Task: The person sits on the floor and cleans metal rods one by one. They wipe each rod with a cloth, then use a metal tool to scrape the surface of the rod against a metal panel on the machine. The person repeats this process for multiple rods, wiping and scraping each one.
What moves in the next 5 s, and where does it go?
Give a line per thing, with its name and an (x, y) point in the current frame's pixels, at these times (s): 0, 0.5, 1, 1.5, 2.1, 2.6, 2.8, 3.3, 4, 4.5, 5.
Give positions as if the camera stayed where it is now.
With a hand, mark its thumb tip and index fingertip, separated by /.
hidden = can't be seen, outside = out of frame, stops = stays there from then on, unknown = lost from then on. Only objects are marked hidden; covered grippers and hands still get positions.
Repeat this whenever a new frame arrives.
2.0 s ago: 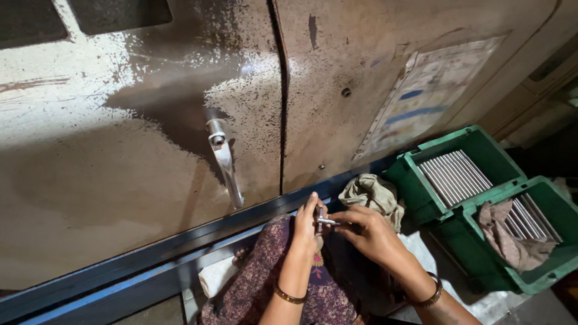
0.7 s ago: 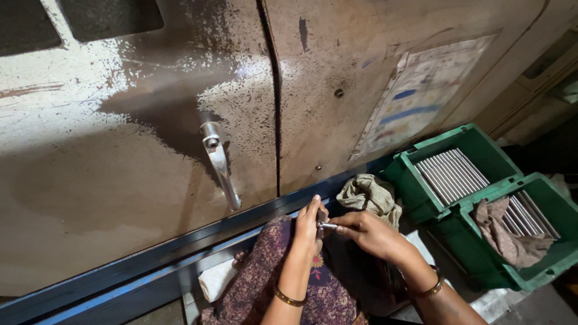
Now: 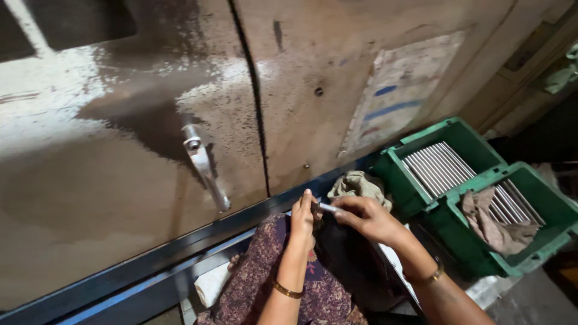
steel rod: (331, 209) (386, 204) (398, 226) (452, 137) (456, 154) hidden hidden hidden hidden hidden hidden
flat notched metal gauge: (315, 208) (378, 220) (410, 249) stops
grey-green rag: (359, 189) (359, 189) (359, 189) (359, 189) (359, 189) (359, 189) (359, 189) (356, 180) (360, 176) (312, 192) (344, 181)
left hand: (308, 191)/(316, 204) (363, 205)/(364, 207) (358, 213)/(364, 212) (351, 209)/(358, 209) (350, 209)/(357, 210) (345, 205)/(352, 203) (341, 201)/(348, 199) (334, 201)/(340, 199) (317, 184)/(330, 177) (291, 184)/(314, 176) (315, 182)/(346, 191)
right hand: (338, 221)/(333, 211) (385, 220)/(388, 212) (403, 235)/(404, 231) (448, 141)/(447, 131) (458, 151)/(452, 145) (452, 149)/(451, 127) (388, 167)/(385, 144) (345, 186)/(353, 185) (360, 174)/(357, 174) (316, 197)/(314, 198) (345, 181)/(344, 187)

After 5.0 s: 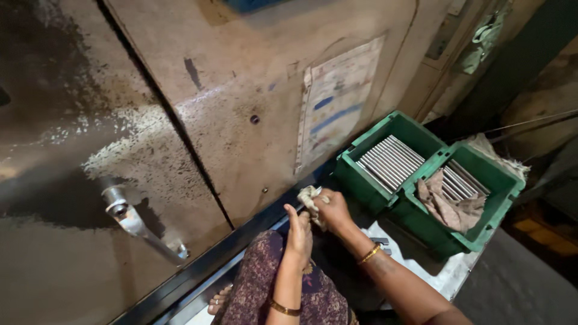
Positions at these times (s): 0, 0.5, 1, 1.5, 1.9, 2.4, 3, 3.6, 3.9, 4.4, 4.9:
grey-green rag: (312, 200) (337, 198) stops
pinkish-beige cloth: (448, 204) (448, 204) (447, 197) (281, 219) (286, 222) (293, 225) (262, 244) outside outside (218, 276) (244, 304)
steel rod: hidden hidden hidden hidden hidden (440, 206) (348, 254) (222, 320) (232, 254) (203, 271) (230, 269)
left hand: (286, 206)/(316, 207) (305, 215)/(311, 206) (308, 217)/(313, 209) (284, 220)/(304, 205) (278, 205)/(298, 190) (282, 206)/(294, 191) (251, 250)/(245, 235) outside outside/(119, 317) (203, 268)/(209, 258) (245, 275)/(239, 266)
right hand: (313, 198)/(314, 204) (378, 189)/(381, 184) (425, 189)/(433, 197) (386, 182)/(383, 178) (436, 211)/(443, 211) (446, 199)/(448, 202) (273, 265)/(277, 259) (256, 312)/(253, 307) (268, 244)/(264, 253) (235, 277)/(233, 261) (246, 265)/(230, 254)

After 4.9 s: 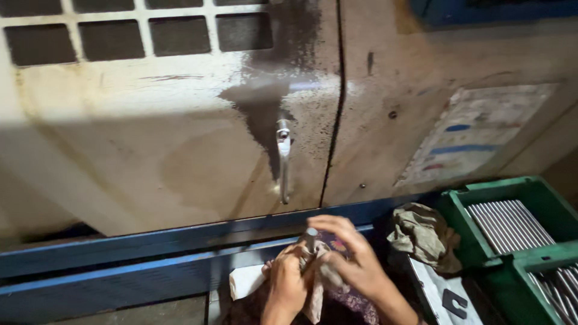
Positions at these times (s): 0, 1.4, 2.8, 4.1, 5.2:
pinkish-beige cloth: (316, 275) (524, 244) (565, 287) hidden hidden
steel rod: (308, 247) hidden (333, 223) (349, 131) (336, 143)
left hand: (318, 259)/(315, 250) (403, 286)/(407, 265) (326, 263)/(329, 251) (295, 156)/(275, 129) (290, 164)/(283, 137)
right hand: (327, 248)/(318, 233) (505, 260)/(530, 231) (344, 203)/(334, 185) (350, 112)/(340, 107) (320, 131)/(308, 125)

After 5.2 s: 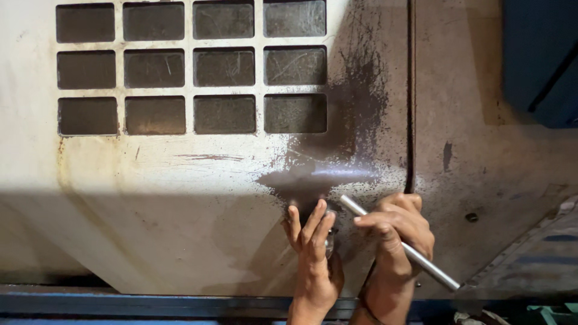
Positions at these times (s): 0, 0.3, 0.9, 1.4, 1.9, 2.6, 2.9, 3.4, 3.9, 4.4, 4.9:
steel rod: (400, 243) (393, 247) (392, 247) (395, 247) (391, 249) (388, 251) (390, 250) (389, 250) (389, 255) (391, 262) (389, 261)
left hand: (333, 244)/(329, 214) (334, 243)/(316, 212) (334, 246)/(319, 213) (331, 245)/(320, 213) (334, 245)/(316, 223) (333, 246)/(315, 230) (333, 245)/(317, 224) (332, 248)/(316, 223) (335, 252)/(290, 225) (338, 254)/(288, 228) (338, 253)/(293, 226)
right hand: (379, 225)/(362, 211) (364, 243)/(358, 216) (363, 241)/(358, 208) (364, 238)/(360, 209) (358, 242)/(354, 213) (355, 243)/(352, 216) (355, 240)/(354, 216) (354, 240)/(353, 216) (354, 253)/(354, 224) (354, 264)/(355, 231) (352, 265)/(354, 231)

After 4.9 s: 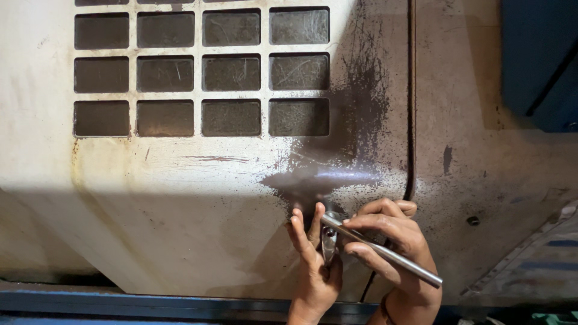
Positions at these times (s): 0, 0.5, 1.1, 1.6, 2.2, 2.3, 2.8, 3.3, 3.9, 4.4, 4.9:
steel rod: (381, 250) (383, 244) (381, 249) (381, 260) (378, 258) (377, 254) (384, 251) (391, 254) (390, 252) (402, 257) (402, 262)
left hand: (336, 247)/(293, 219) (334, 248)/(300, 217) (331, 251)/(289, 252) (336, 257)/(296, 245) (334, 256)/(297, 259) (333, 255)/(298, 257) (335, 254)/(312, 247) (337, 254)/(315, 251) (338, 251)/(317, 238) stops
right hand: (346, 253)/(349, 222) (345, 242)/(351, 216) (345, 252)/(346, 223) (345, 268)/(347, 239) (344, 269)/(344, 238) (343, 266)/(344, 235) (348, 255)/(351, 228) (354, 253)/(355, 226) (354, 253)/(357, 226) (364, 255)/(367, 230) (364, 260)/(365, 232)

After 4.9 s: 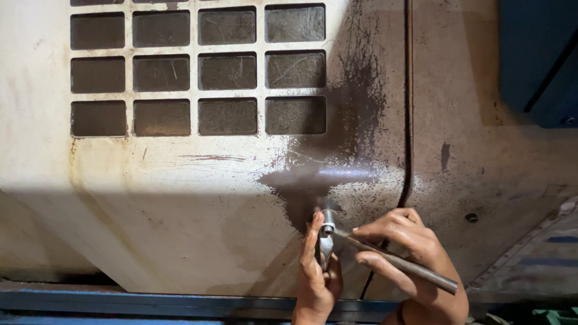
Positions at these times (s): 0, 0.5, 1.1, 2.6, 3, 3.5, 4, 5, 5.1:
steel rod: (396, 260) (395, 263) (396, 258) (385, 248) (395, 250) (395, 254) (397, 253) (400, 254) (403, 253)
left hand: (331, 252)/(313, 233) (331, 253)/(315, 233) (331, 253)/(314, 232) (334, 248)/(309, 235) (332, 249)/(310, 235) (333, 251)/(318, 228) (334, 251)/(325, 227) stops
right hand: (358, 258)/(359, 230) (360, 265)/(359, 242) (358, 257)/(359, 227) (349, 248)/(353, 222) (357, 249)/(362, 222) (358, 254)/(360, 226) (359, 251)/(364, 222) (363, 252)/(365, 227) (365, 251)/(367, 226)

